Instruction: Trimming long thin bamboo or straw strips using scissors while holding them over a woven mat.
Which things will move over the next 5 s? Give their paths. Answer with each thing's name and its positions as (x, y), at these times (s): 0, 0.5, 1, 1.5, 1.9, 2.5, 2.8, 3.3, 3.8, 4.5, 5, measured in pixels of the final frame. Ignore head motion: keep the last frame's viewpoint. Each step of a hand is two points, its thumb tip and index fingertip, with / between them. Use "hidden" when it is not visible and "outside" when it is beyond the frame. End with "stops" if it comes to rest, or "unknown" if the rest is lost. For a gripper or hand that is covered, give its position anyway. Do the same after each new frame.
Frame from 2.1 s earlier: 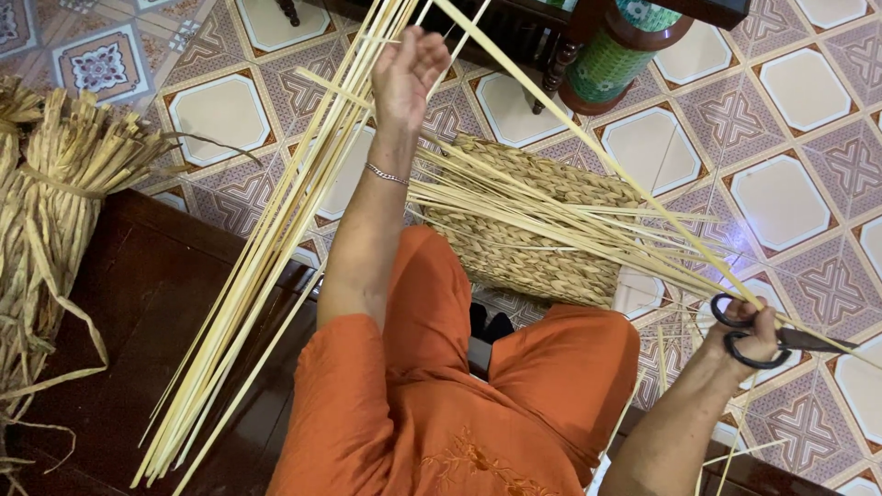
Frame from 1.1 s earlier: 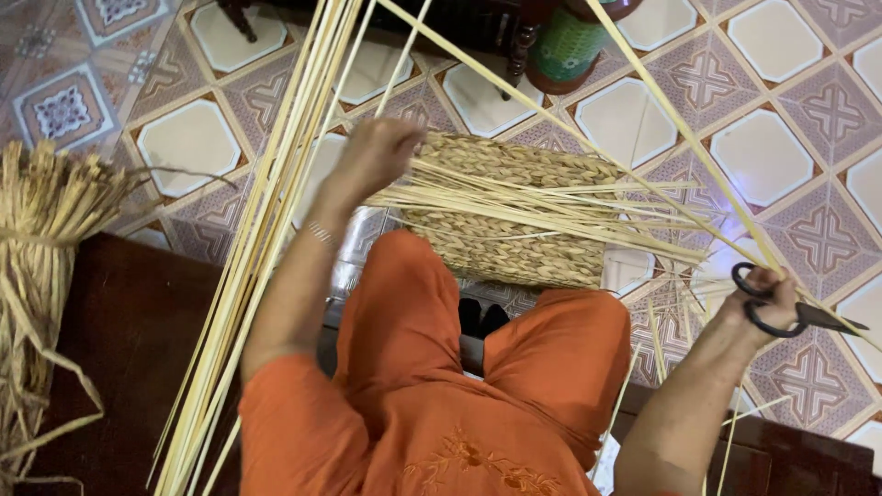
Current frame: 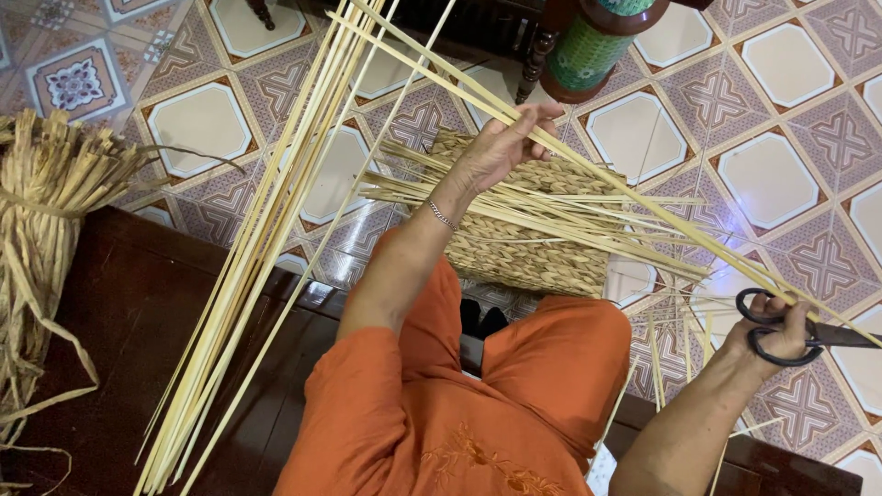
black metal scissors: (808, 332) (794, 311) (789, 302) (768, 277) (711, 243) (651, 235) (572, 264) (534, 252) (502, 266) (491, 263) (495, 257)
small bunch of bamboo strips: (593, 168) (580, 170) (567, 167) (551, 166) (569, 180) (509, 197) (429, 184) (369, 207) (348, 220) (310, 217) (297, 202)
left hand: (531, 113)/(557, 112) (527, 128)/(537, 141) (496, 122)/(515, 133) (461, 107)/(468, 116) (416, 124)/(442, 153) (579, 213)/(580, 205) (516, 177)/(518, 178) (491, 213)/(490, 215) (459, 235)/(459, 235) (445, 231)/(446, 230) (451, 228)/(452, 225)
right hand: (808, 305)/(806, 304) (798, 283)/(794, 283) (790, 274)/(787, 278) (747, 252)/(745, 255) (682, 216)/(682, 219) (620, 219)/(618, 217) (573, 257)/(546, 253) (540, 257)/(516, 246) (505, 266)/(482, 281) (488, 261)/(477, 282) (496, 259)/(476, 274)

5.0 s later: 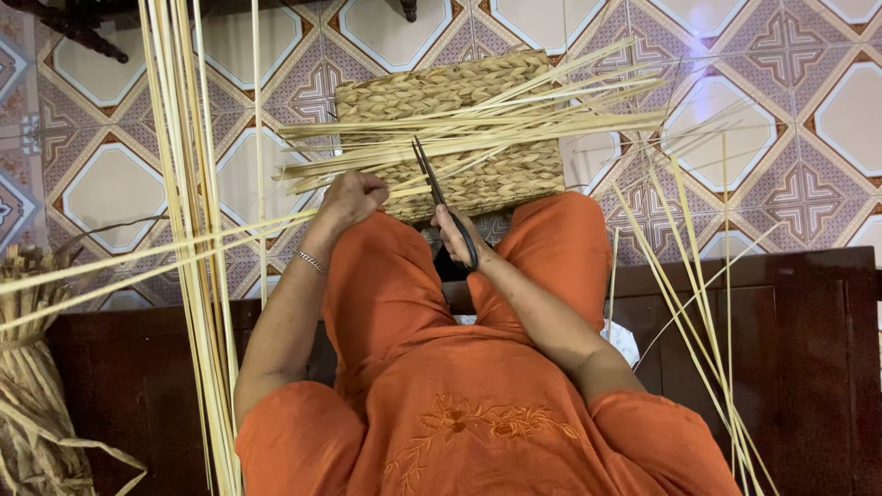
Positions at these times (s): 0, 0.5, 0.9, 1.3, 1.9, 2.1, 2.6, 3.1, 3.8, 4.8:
black metal scissors: (442, 204) (446, 210) (567, 174) (582, 178) (658, 134) (677, 140) (573, 150) (576, 154) (601, 125) (547, 169)
small bunch of bamboo strips: (220, 240) (220, 226) (259, 188) (299, 154) (135, 165) (66, 173) (246, 147) (354, 133) (343, 132) (367, 146)
left hand: (386, 195)/(388, 191) (377, 188)/(379, 187) (453, 142)/(453, 172) (451, 151)/(454, 166) (218, 132)/(215, 156) (158, 128)/(162, 141) (428, 128)/(422, 146) (488, 136)/(490, 129) (499, 134)/(493, 123) (493, 122)/(499, 135)
right hand: (440, 206)/(434, 227) (438, 213)/(438, 232) (549, 163)/(545, 168) (571, 167)/(567, 164) (657, 113)/(648, 113) (663, 117)/(667, 120) (557, 135)/(554, 131) (561, 137)/(562, 128) (570, 109)/(587, 96) (549, 173)/(533, 159)

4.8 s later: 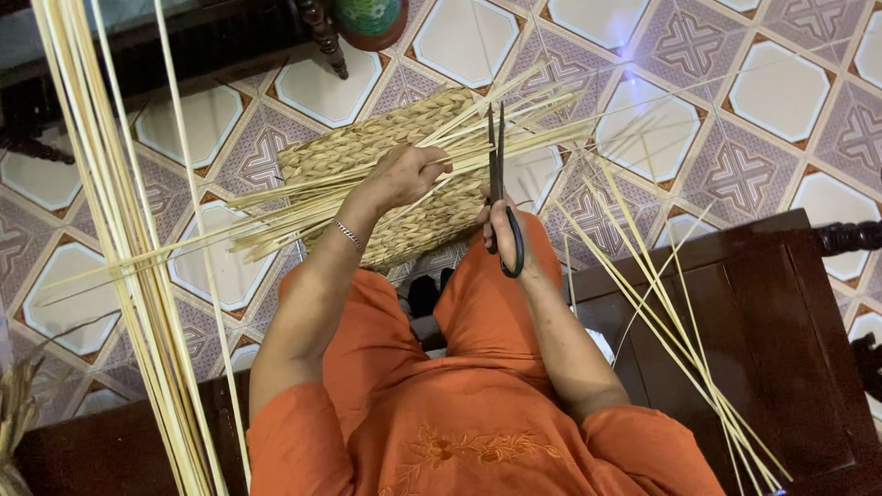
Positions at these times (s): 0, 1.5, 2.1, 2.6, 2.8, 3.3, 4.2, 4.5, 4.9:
black metal scissors: (499, 196) (543, 181) (511, 189) (574, 156) (583, 152) (595, 138) (570, 117) (577, 126) (584, 133)
small bunch of bamboo strips: (324, 207) (370, 192) (423, 200) (462, 175) (483, 168) (503, 150) (485, 154) (475, 164) (475, 178)
left hand: (438, 163)/(447, 173) (526, 130)/(523, 133) (572, 150)/(578, 109) (417, 197)/(418, 202) (435, 188)/(439, 187) (447, 168)/(448, 170) (458, 159)/(461, 162) (399, 144)/(398, 138) (168, 237)/(151, 240)
right hand: (501, 199)/(485, 188) (520, 182)/(517, 169) (478, 172)/(483, 156) (547, 145)/(553, 133) (545, 142)/(559, 130) (556, 133)/(571, 114) (530, 118)/(547, 100) (535, 118)/(554, 99) (548, 119)/(560, 104)

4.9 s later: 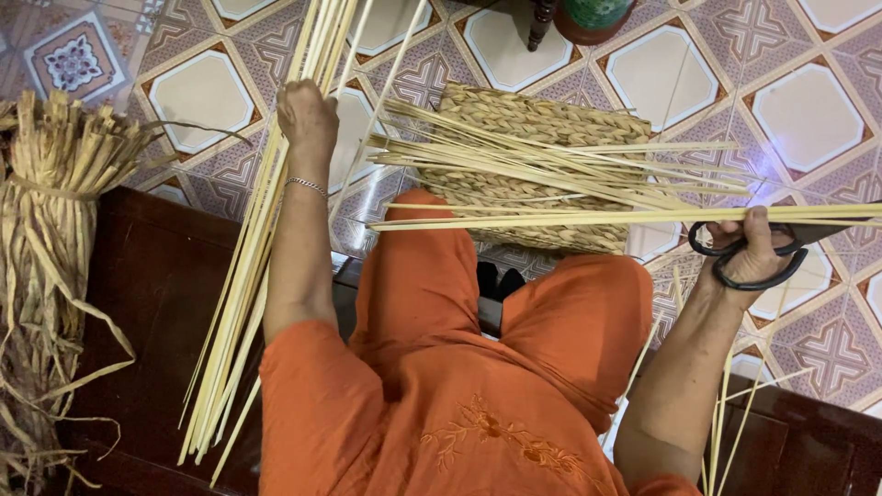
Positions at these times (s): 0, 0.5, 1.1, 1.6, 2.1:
black metal scissors: (783, 240) (772, 223) (769, 219) (748, 204) (742, 201)
small bunch of bamboo strips: (634, 216) (635, 206) (628, 201) (674, 186) (689, 173)
single long bamboo strip: hidden (348, 91) (349, 104) (335, 188) (399, 156)
left hand: (329, 104)/(315, 98) (333, 98)/(325, 106) (346, 107)/(345, 111) (512, 41)/(526, 30) (662, 168)/(660, 167)
right hand: (756, 206)/(774, 199) (742, 195)/(759, 191) (738, 191)/(754, 192) (722, 173)/(726, 177) (725, 170)/(726, 161)

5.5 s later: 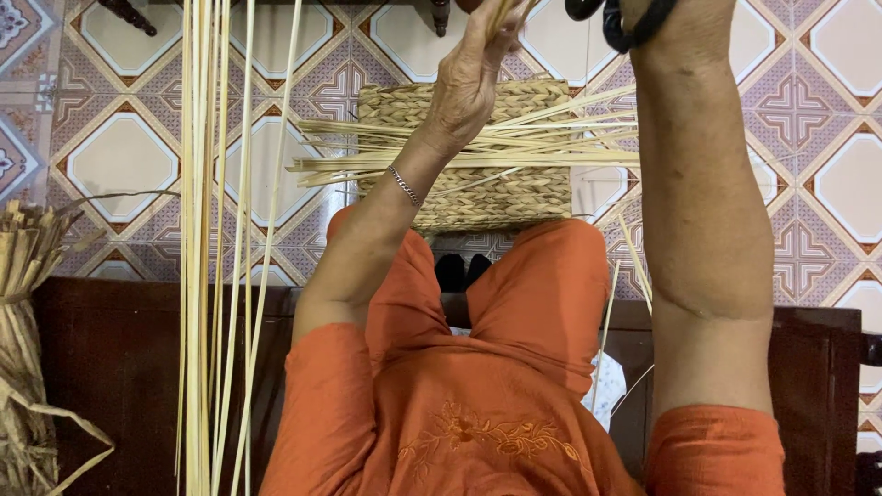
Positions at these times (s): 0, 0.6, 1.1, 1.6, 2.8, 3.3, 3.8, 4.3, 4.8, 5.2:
black metal scissors: (620, 17) (590, 39) (554, 65) (628, 51) (674, 143) (642, 150) (615, 158) (551, 185) (536, 229) (503, 213)
small bunch of bamboo strips: (499, 19) (482, 36) (488, 63) (532, 49) (454, 147) (422, 167) (411, 171) (395, 195) (347, 197) (314, 222)
left hand: (504, 46)/outside (485, 69)/(494, 48) (490, 101)/(497, 83) (509, 90)/(517, 64) (436, 159)/(433, 155) (347, 191)/(343, 179) (339, 184)/(331, 190) (493, 188)/(501, 140) (472, 170)/(472, 153) (457, 196)/(456, 195)

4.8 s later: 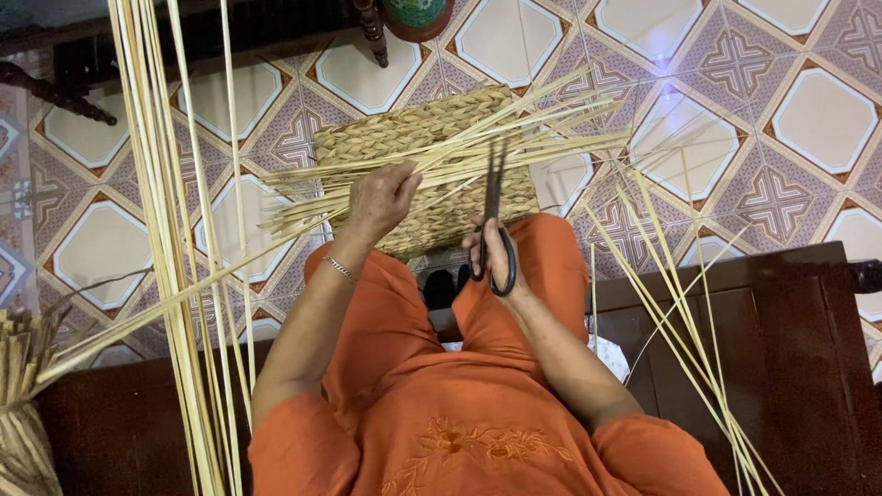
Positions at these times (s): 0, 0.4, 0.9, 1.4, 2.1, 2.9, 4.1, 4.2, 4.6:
black metal scissors: (493, 223) (458, 215) (450, 220) (449, 220) (428, 237) (545, 201) (628, 141) (620, 151) (621, 152)
small bunch of bamboo strips: (303, 229) (275, 259) (271, 264) (263, 273) (194, 312) (239, 187) (101, 209) (92, 224) (106, 233)
left hand: (418, 179)/(416, 164) (408, 207)/(409, 207) (405, 214)/(402, 214) (401, 218)/(398, 218) (385, 233)/(382, 239) (429, 176)/(431, 153) (223, 174)/(231, 185) (213, 177)/(225, 185) (202, 185)/(209, 195)
right hand: (492, 220)/(476, 213) (462, 219)/(450, 212) (457, 226)/(446, 240) (454, 226)/(445, 238) (425, 238)/(425, 258) (544, 193)/(524, 197) (630, 116)/(618, 125) (629, 122)/(610, 136) (641, 134)/(616, 137)

